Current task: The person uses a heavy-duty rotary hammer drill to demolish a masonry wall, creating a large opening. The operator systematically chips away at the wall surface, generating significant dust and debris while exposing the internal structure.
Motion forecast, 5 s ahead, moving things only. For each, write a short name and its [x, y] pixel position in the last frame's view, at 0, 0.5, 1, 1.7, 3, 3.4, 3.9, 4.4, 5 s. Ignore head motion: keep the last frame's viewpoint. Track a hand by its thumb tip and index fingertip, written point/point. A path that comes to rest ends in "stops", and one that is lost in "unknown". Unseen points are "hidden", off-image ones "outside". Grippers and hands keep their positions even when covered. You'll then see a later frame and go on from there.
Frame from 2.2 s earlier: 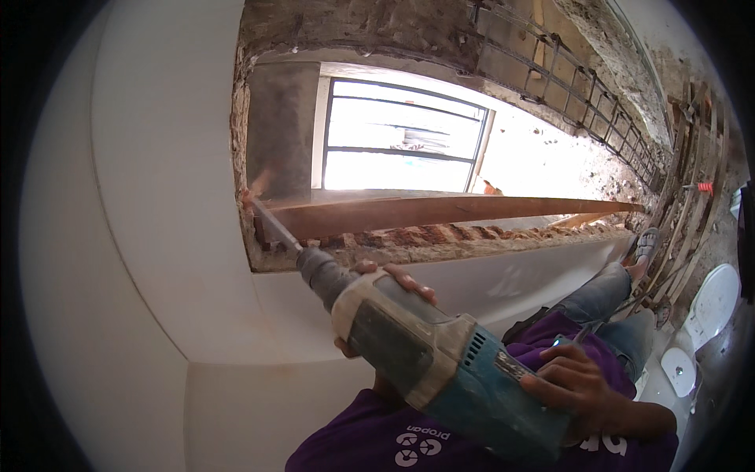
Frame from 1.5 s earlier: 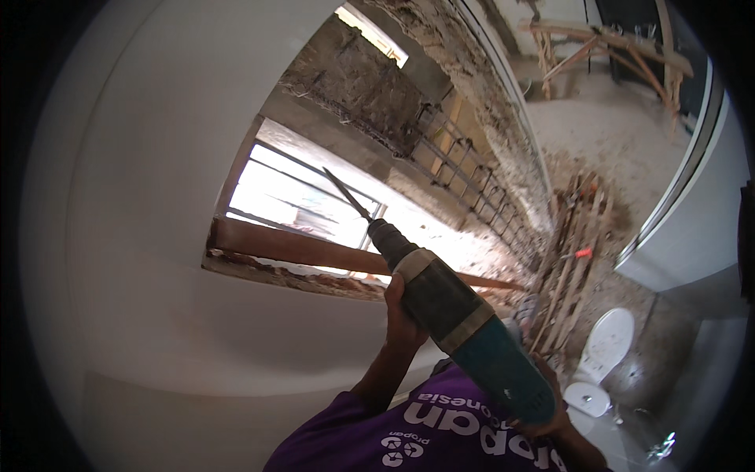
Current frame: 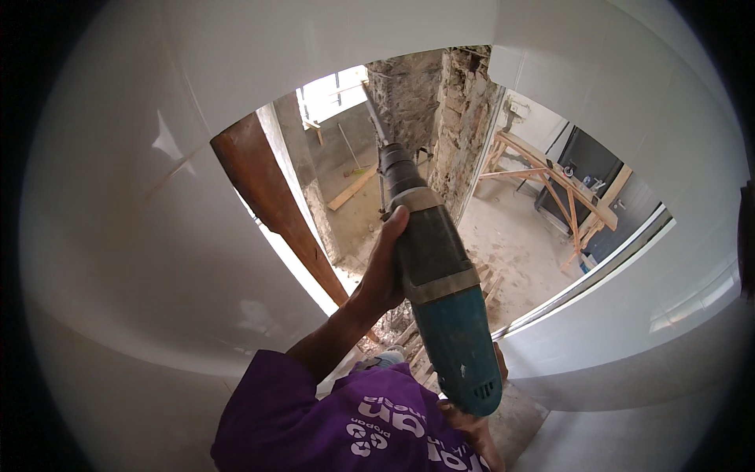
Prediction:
teal rotary hammer drill: [440, 283] [424, 263] [425, 242] [458, 228] [403, 273] [367, 263] [358, 247] [346, 234] [346, 224]
left hand: [398, 206]/[437, 211] [395, 181]/[433, 196] [391, 162]/[432, 177] [419, 142]/[453, 157] [383, 183]/[421, 201] [350, 177]/[398, 200] [349, 163]/[399, 187] [343, 155]/[394, 179] [343, 140]/[399, 169]
right hand: [430, 404]/[472, 362] [397, 387]/[459, 346] [401, 371]/[458, 334] [461, 341]/[492, 317] [364, 375]/[434, 346] [347, 366]/[356, 333] [314, 354]/[380, 318] [307, 342]/[357, 298] [293, 336]/[354, 287]

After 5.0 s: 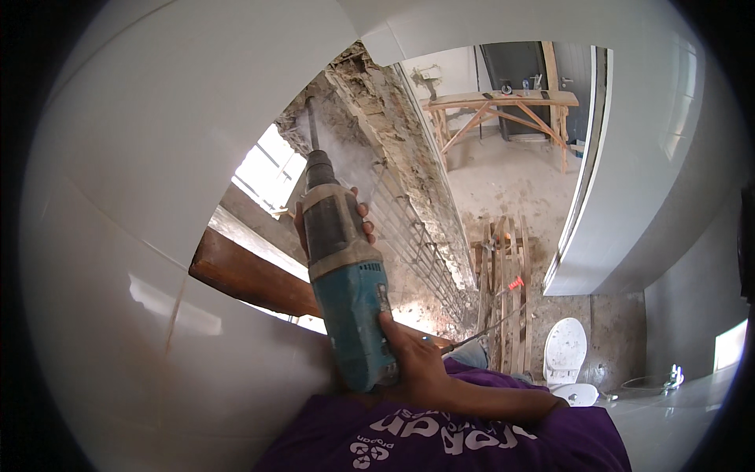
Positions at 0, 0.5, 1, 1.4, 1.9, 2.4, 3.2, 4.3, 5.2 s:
teal rotary hammer drill: [346, 265] [333, 264] [406, 189] [430, 234] [419, 246] [438, 236] [388, 239] [343, 238] [359, 172]
left hand: [297, 202]/[357, 191] [288, 203]/[345, 191] [355, 143]/[385, 140] [364, 175]/[399, 167] [352, 183]/[387, 180] [386, 180]/[416, 181] [331, 178]/[382, 174] [305, 183]/[358, 170] [320, 156]/[363, 153]
right hand: [369, 388]/[387, 312] [354, 378]/[364, 311] [424, 282]/[460, 210] [458, 344]/[500, 277] [458, 355]/[492, 282] [473, 354]/[488, 287] [427, 350]/[443, 274] [356, 354]/[368, 279] [366, 270]/[397, 202]

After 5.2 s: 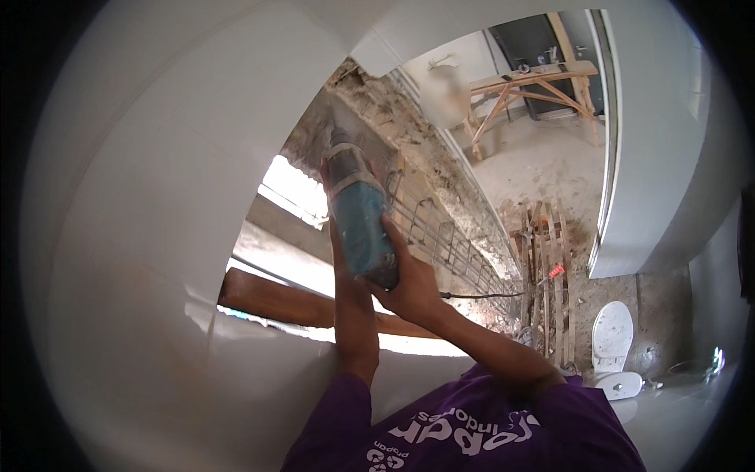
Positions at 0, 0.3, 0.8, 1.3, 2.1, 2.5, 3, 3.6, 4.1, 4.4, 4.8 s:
teal rotary hammer drill: [355, 198] [462, 213] [549, 291] [550, 347] hidden hidden hidden [528, 326] [523, 308] [517, 287] [492, 281]
left hand: [321, 187]/[362, 176] [411, 168]/[446, 170] [488, 253]/[517, 253] [505, 338]/[542, 334] unknown
right hand: [371, 289]/[390, 223] [482, 294]/[507, 240] [590, 360]/[591, 313] [575, 369]/[573, 330] [569, 404]/[563, 376] [576, 420]/[576, 395] [558, 394]/[559, 368] [588, 320]/[588, 304] [570, 352]/[576, 312] [573, 358]/[575, 311] [546, 345]/[554, 293]

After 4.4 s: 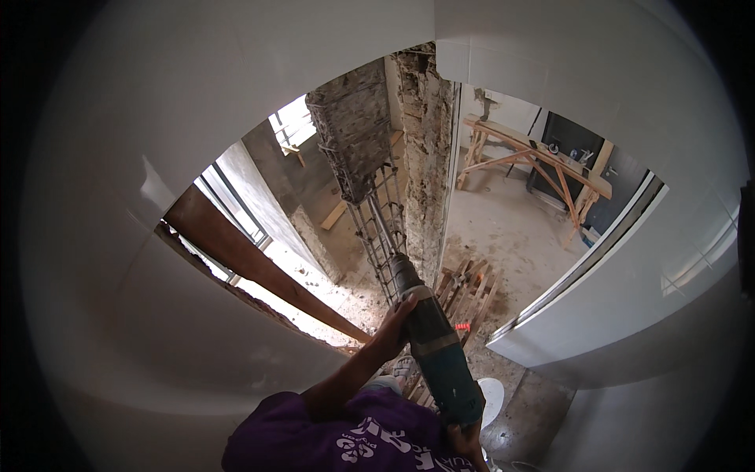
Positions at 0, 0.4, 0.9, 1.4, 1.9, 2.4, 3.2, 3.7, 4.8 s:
teal rotary hammer drill: [435, 345] [420, 330] [418, 323] [412, 314] [400, 273] [435, 318] [423, 295] [421, 293] [415, 290]
left hand: [411, 296]/[426, 297] [393, 283]/[411, 287] [388, 272]/[409, 279] [383, 264]/[406, 272] [370, 228]/[396, 236] [401, 266]/[422, 273] [393, 245]/[418, 254] [389, 242]/[416, 252] [385, 240]/[410, 248]
right hand: [448, 427]/[469, 389] [435, 411]/[463, 370] [430, 409]/[463, 365] [427, 397]/[458, 353] [405, 339]/[439, 298] [457, 400]/[480, 356] [438, 383]/[475, 334] [439, 382]/[469, 338] [428, 376]/[462, 331]

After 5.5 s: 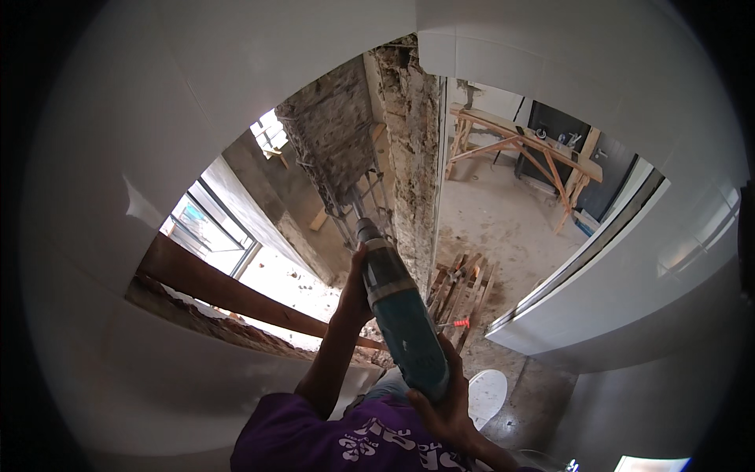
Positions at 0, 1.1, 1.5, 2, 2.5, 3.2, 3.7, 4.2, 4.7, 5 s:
teal rotary hammer drill: [396, 300] [442, 370] [425, 350] [415, 354] [414, 354] [394, 331] [406, 317] [437, 355] [440, 344] [452, 320]
left hand: [358, 246]/[389, 252] [398, 317]/[424, 319] [382, 298]/[407, 297] [373, 298]/[401, 300] [372, 298]/[401, 300] [361, 281]/[393, 285] [354, 276]/[388, 272] [393, 325]/[401, 305] [407, 308]/[406, 291] [423, 284]/[411, 275]
right hand: [405, 392]/[443, 335] [470, 449]/[492, 400] [449, 441]/[480, 389] [430, 446]/[469, 399] [429, 445]/[466, 398] [401, 425]/[437, 377] [422, 411]/[455, 367] [462, 442]/[482, 401] [484, 417]/[488, 388] [505, 386]/[497, 362]

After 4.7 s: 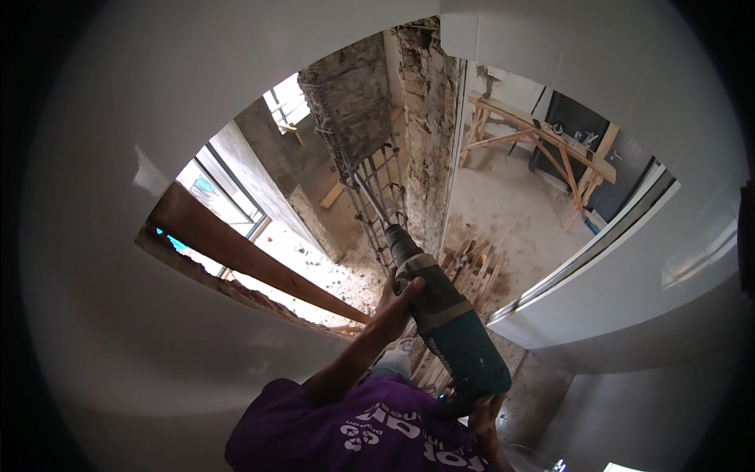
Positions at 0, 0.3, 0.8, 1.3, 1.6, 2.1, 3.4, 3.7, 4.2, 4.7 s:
teal rotary hammer drill: [445, 316] [458, 294] [455, 290] [409, 251] [434, 287] [433, 335] [340, 319] [333, 310] [328, 307] [334, 300]
left hand: [415, 276]/[415, 262] [432, 255]/[421, 247] [431, 246]/[419, 244] [383, 211]/[390, 213] [410, 249]/[406, 248] [398, 288]/[418, 285] [318, 249]/[354, 259] [314, 243]/[348, 254] [313, 242]/[347, 253] [318, 235]/[350, 248]
right hand: [481, 396]/[488, 368] [505, 366]/[498, 342] [498, 361]/[487, 347] [437, 304]/[443, 290] [472, 353]/[469, 331] [459, 422]/[490, 380] [329, 420]/[375, 386] [324, 410]/[366, 371] [319, 408]/[356, 370] [328, 399]/[365, 358]

